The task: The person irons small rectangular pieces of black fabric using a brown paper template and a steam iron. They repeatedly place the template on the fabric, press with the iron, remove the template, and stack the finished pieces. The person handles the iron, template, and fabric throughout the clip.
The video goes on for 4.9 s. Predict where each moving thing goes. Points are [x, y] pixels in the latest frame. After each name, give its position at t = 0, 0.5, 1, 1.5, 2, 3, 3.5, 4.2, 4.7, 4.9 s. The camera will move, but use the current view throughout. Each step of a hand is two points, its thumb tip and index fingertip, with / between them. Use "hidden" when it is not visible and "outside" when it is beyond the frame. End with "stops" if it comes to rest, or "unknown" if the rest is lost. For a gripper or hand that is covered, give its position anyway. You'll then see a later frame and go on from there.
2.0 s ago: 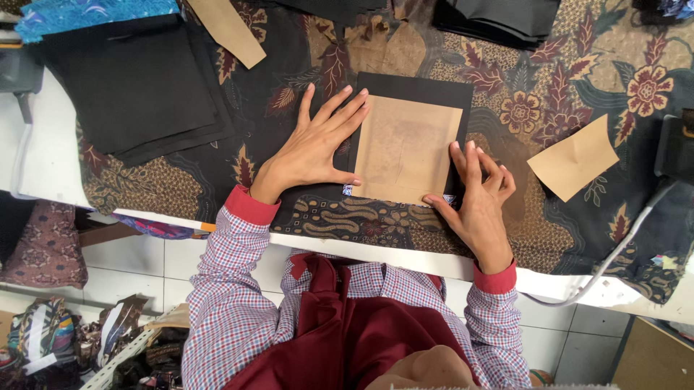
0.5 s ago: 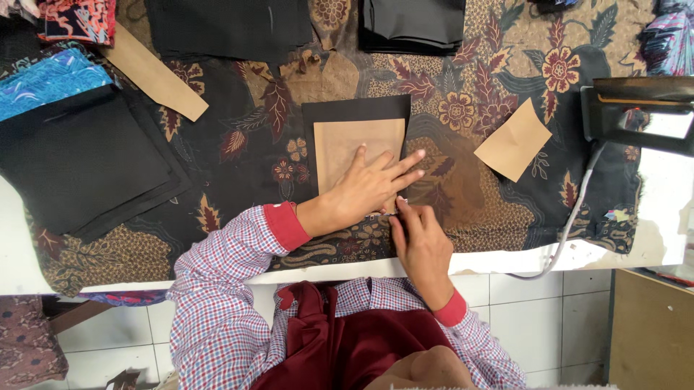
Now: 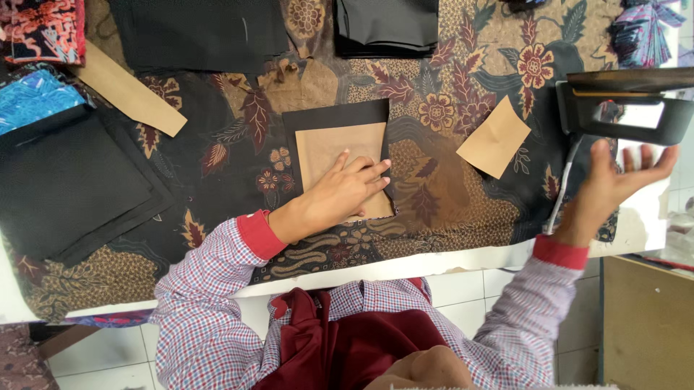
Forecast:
steam iron: [627, 106] [532, 188] [417, 222] [401, 202] [394, 169] [487, 224] [640, 102] [618, 100] stops
small brown paper pressing pad: [493, 139] [493, 139] [493, 139] [493, 139] [493, 139] [493, 139] [493, 139] [466, 167] [402, 173] [403, 144]
left hand: [359, 213]/[386, 180] [358, 213]/[386, 182] [358, 214]/[381, 181] [357, 212]/[376, 175] [356, 213]/[368, 173] [358, 214]/[393, 167] [360, 212]/[389, 171] [363, 213]/[391, 170] [355, 215]/[360, 133] [355, 213]/[365, 126]
right hand: [598, 151]/[669, 147] [551, 170]/[564, 177] [421, 204]/[448, 207] [408, 180]/[436, 186] [401, 145]/[430, 147] [505, 212]/[520, 196] [627, 133]/[650, 117] [474, 188]/[456, 164] [407, 190]/[380, 175] [407, 162]/[379, 149]

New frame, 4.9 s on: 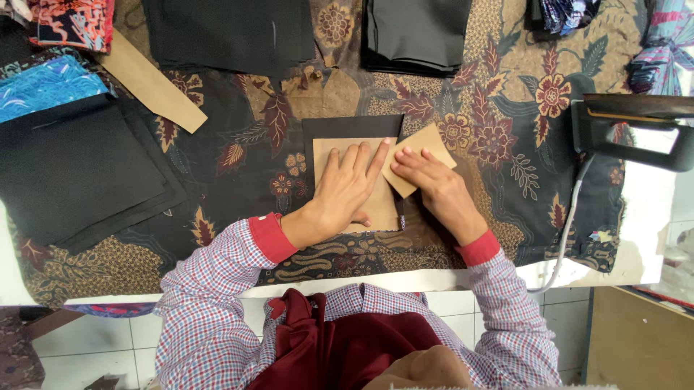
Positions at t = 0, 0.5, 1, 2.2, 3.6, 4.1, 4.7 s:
steam iron: [635, 128] [635, 128] [635, 128] [635, 128] [575, 167] [365, 275] [352, 250]
square brown paper template: [355, 184] [355, 183] [354, 199] stops
small brown paper pressing pad: [419, 159] [402, 122] [509, 148] [509, 141] stops
black fabric piece with patterned trim: [352, 174] [351, 174] [350, 199] [355, 201] [355, 196] [354, 192] [359, 191]
left hand: [364, 224]/[383, 138] [365, 223]/[388, 137] [336, 218]/[344, 189] [312, 237]/[312, 198] [323, 226]/[333, 173] [327, 221]/[335, 168] [320, 188]/[334, 174]
right hand: [421, 177]/[395, 162] [402, 139]/[383, 125] [452, 167]/[464, 139] [333, 227]/[326, 176] [602, 180]/[599, 179] [366, 284]/[394, 266] [347, 260]/[374, 252]

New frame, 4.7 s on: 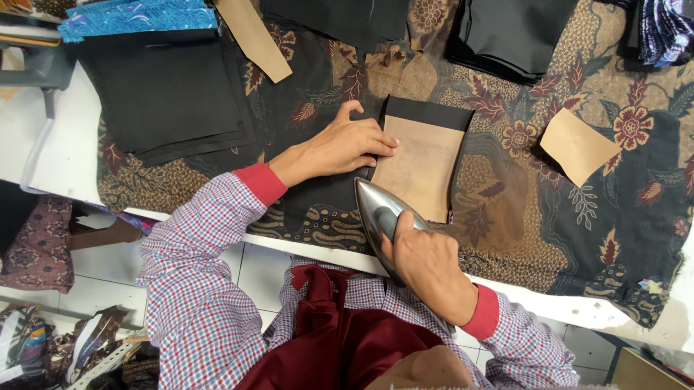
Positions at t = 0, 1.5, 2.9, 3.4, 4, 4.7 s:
steam iron: [390, 225] [392, 176] [623, 168] outside stops
small brown paper pressing pad: [578, 146] [578, 146] [578, 146] [578, 146] [420, 93] [402, 109]
left hand: [373, 166]/[389, 156] [385, 102]/[391, 101] [382, 204]/[371, 183] [374, 192]/[381, 179] [387, 189]/[388, 177] [396, 192]/[398, 173]
right hand: [383, 234]/[409, 234] [392, 175]/[414, 178] [652, 199]/[658, 179] [636, 214]/[658, 215] [421, 141]/[399, 124] [403, 137]/[379, 127]

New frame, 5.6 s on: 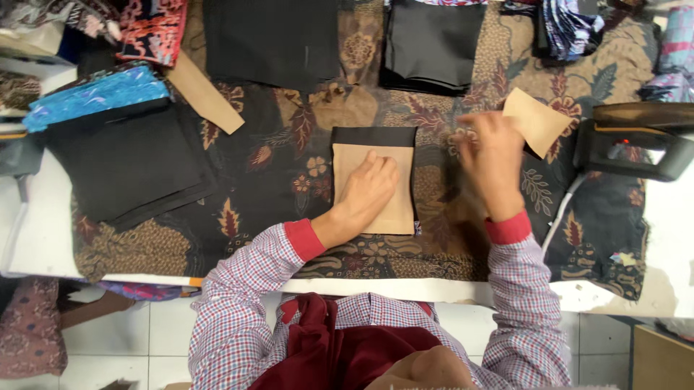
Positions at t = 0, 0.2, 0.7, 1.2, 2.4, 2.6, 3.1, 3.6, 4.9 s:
steam iron: [638, 141] [638, 141] [638, 141] [638, 141] [644, 124] [513, 161] [460, 164] [482, 157] [482, 157]
left hand: [387, 181]/[391, 171] [393, 178]/[402, 161] [407, 180]/[416, 155] [406, 177]/[409, 151] [392, 177]/[407, 151] [392, 178]/[408, 152] [388, 184]/[396, 167] [331, 149]/[321, 142] [337, 152]/[333, 134]
right hand: [459, 136]/[462, 119] [426, 145]/[429, 128] [417, 144]/[422, 132] [426, 151]/[426, 132] [639, 134]/[658, 130] [506, 149]/[534, 149] [440, 157]/[477, 144] [348, 145]/[348, 117] [346, 123]/[339, 119]

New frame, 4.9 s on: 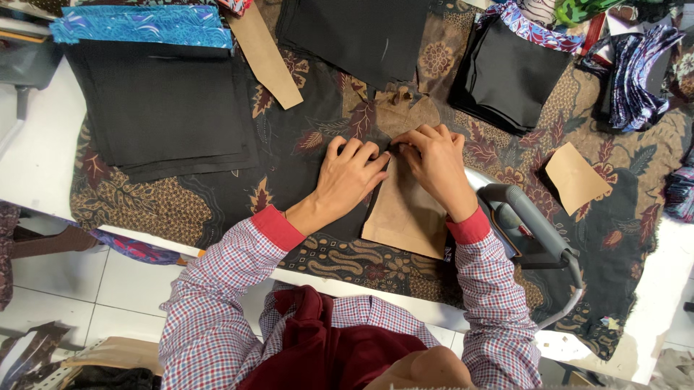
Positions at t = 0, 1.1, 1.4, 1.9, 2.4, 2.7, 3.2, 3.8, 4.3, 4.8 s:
steam iron: [514, 222] [514, 222] [514, 222] [514, 222] [514, 222] [514, 222] [514, 222] [514, 222] [491, 207] [440, 157]
left hand: [384, 174]/[387, 155] [379, 172]/[389, 158] [384, 175]/[388, 164] [384, 174]/[387, 158] [382, 171]/[384, 159] [383, 172]/[387, 156] [382, 170]/[382, 163] [380, 172]/[386, 157] [381, 172]/[381, 167] [381, 173]/[376, 169]
right hand: [403, 148]/[398, 142] [400, 144]/[401, 142] [396, 157]/[397, 153] [402, 148]/[401, 147] [383, 148]/[405, 148] [396, 146]/[402, 147] [396, 156]/[396, 147] [395, 187]/[387, 165] [483, 190]/[520, 200] [416, 163]/[450, 149]

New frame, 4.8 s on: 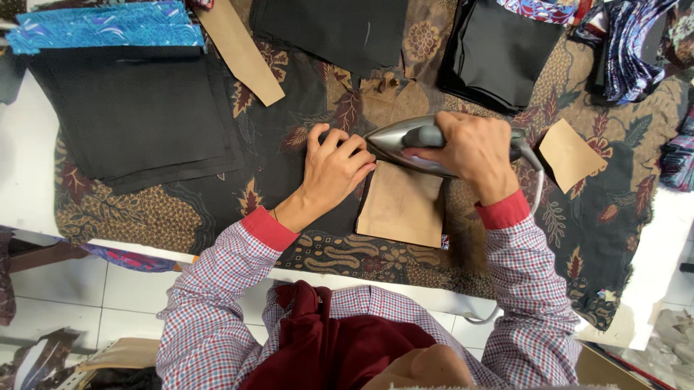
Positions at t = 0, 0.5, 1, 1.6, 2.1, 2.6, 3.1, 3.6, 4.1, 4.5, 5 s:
steam iron: [434, 145] [434, 149] [455, 174] [686, 240] outside stops
square brown paper template: [403, 202] [403, 202] [403, 202] [403, 202] [403, 202] [403, 202] [403, 202] [408, 203] [412, 210] [340, 181] [278, 159]
small brown paper pressing pad: [571, 155] [571, 155] [571, 155] [571, 155] [575, 157] [417, 166] [407, 152] [553, 206] [565, 219] stops
left hand: [372, 165]/[367, 162] [371, 157]/[360, 157] [367, 143]/[364, 132] [414, 260]/[423, 243] [411, 249]/[414, 238] [403, 253]/[405, 231] [405, 250]/[401, 233] [398, 245]/[409, 232] [415, 250]/[417, 246] [338, 255]/[356, 260] [360, 246]/[365, 239]
right hand: [408, 152]/[444, 135] [399, 157]/[432, 142] [420, 171]/[457, 158] outside/[693, 245] [572, 174]/[600, 144] [417, 189]/[414, 156] [411, 177]/[402, 147] [550, 237]/[594, 217] [455, 254]/[464, 249] [453, 254]/[472, 246] [436, 260]/[462, 245]

